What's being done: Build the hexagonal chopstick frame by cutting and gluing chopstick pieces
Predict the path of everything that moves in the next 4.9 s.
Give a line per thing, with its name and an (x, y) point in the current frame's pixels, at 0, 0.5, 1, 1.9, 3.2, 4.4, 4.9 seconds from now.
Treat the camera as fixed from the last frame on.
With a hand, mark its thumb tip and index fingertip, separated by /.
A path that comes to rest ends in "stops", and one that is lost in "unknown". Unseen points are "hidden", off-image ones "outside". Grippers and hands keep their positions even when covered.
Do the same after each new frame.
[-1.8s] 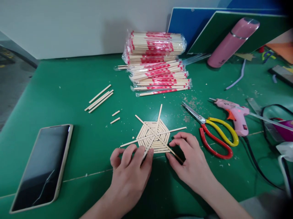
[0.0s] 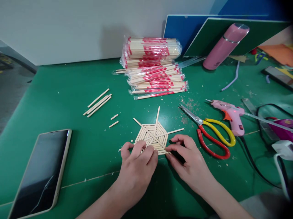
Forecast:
left hand: (152, 156)/(158, 154) (154, 157)/(158, 155) (150, 156)/(150, 150) (146, 157)/(149, 158) (146, 158)/(147, 166) (145, 159)/(150, 156) (145, 158)/(150, 157)

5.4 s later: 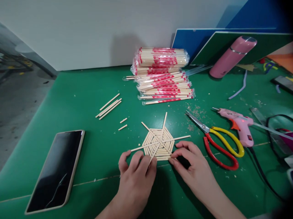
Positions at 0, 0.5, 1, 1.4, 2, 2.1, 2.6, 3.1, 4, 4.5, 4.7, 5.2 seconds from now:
hexagonal chopstick frame: (159, 143) (159, 143) (159, 143) (159, 143) (161, 149) (161, 149) (159, 149) (159, 147) (159, 143) stops
left hand: (154, 164)/(158, 161) (154, 159)/(157, 162) (154, 164)/(156, 159) (153, 163)/(155, 160) (157, 165)/(155, 164) (157, 166)/(156, 164) (155, 164)/(156, 163) (154, 168)/(154, 160) (154, 157)/(157, 162) (152, 158)/(152, 161) (152, 160)/(150, 162) (152, 161)/(155, 165)

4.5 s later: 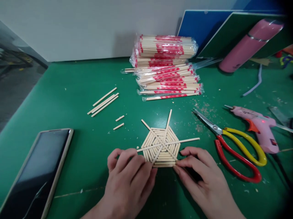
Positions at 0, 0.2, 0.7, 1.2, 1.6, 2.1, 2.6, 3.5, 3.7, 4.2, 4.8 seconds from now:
left hand: (152, 166)/(153, 170) (152, 168)/(151, 170) (152, 170)/(156, 174) (152, 168)/(154, 172) (151, 167)/(153, 172) (151, 169)/(156, 174) (154, 171)/(152, 177) (156, 167)/(155, 172) (155, 164)/(155, 171) (153, 164)/(154, 170) (152, 165)/(154, 172)
right hand: (180, 169)/(178, 167) (180, 169)/(179, 167) (180, 168)/(178, 168) (179, 168)/(177, 167) (185, 170)/(182, 158) (184, 168)/(181, 155) (185, 168)/(180, 156) (188, 162)/(182, 165) (188, 161)/(181, 164) (183, 163)/(179, 161) (181, 162)/(176, 162)

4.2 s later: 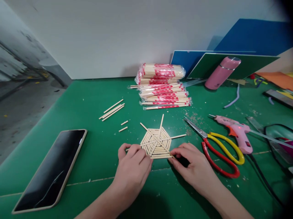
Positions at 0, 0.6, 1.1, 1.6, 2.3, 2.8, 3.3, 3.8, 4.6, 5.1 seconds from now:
long wooden chopstick: hidden hidden hidden hidden (159, 108) (161, 110) (139, 138) (120, 141) (211, 157) (243, 138)
long wooden chopstick: hidden hidden hidden hidden (159, 107) (161, 109) (138, 140) (117, 143) (220, 163) (243, 135)
clear and red chopstick wrapper: (166, 106) (166, 106) (166, 106) (166, 106) (166, 106) (168, 110) (144, 140) (154, 154) (174, 182) (69, 134)
left hand: (150, 157)/(150, 164) (149, 159)/(150, 166) (150, 160)/(151, 163) (154, 163)/(160, 158) (156, 160)/(160, 155) (157, 155)/(161, 149) (126, 132)/(137, 128) (142, 141)/(151, 146) (188, 183)/(174, 213) (66, 136)/(76, 127)
right hand: (174, 159)/(171, 158) (172, 158)/(169, 159) (188, 150)/(188, 145) (209, 142)/(208, 139) (171, 112)/(170, 110) (163, 109)/(162, 104) (153, 145)/(142, 142) (169, 160)/(170, 178) (218, 131)/(201, 140) (275, 120)/(279, 131)

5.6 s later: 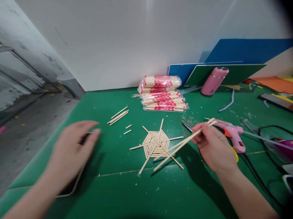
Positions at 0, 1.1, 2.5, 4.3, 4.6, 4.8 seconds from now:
long wooden chopstick: (185, 145) (183, 156) (133, 168) (130, 151) (120, 153) (141, 165)
long wooden chopstick: (184, 141) (126, 127) (122, 129) stops
left hand: (98, 136)/(99, 130) (122, 132)/(122, 133) (149, 163)/(153, 163) (126, 157)/(131, 150) (126, 161)/(132, 160) (140, 163)/(146, 166)
right hand: (203, 125)/(197, 131) (198, 127)/(190, 131) (193, 148)/(191, 143) (180, 158)/(177, 148) (179, 161)/(173, 153) (172, 177)/(165, 169)

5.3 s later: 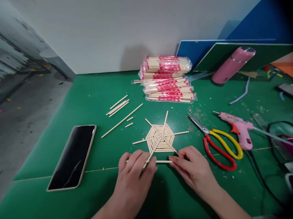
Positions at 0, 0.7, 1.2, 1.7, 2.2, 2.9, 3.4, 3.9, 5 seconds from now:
long wooden chopstick: (150, 162) (146, 156) (142, 155) (144, 155) (145, 152) stops
left hand: (153, 169)/(157, 165) (145, 158)/(146, 156) (142, 157)/(143, 155) (147, 156)/(148, 155) (148, 153)/(151, 153) (150, 154)/(153, 154) stops
right hand: (174, 163)/(170, 161) (186, 152)/(182, 148) (183, 158)/(179, 152) (181, 156)/(177, 152) stops

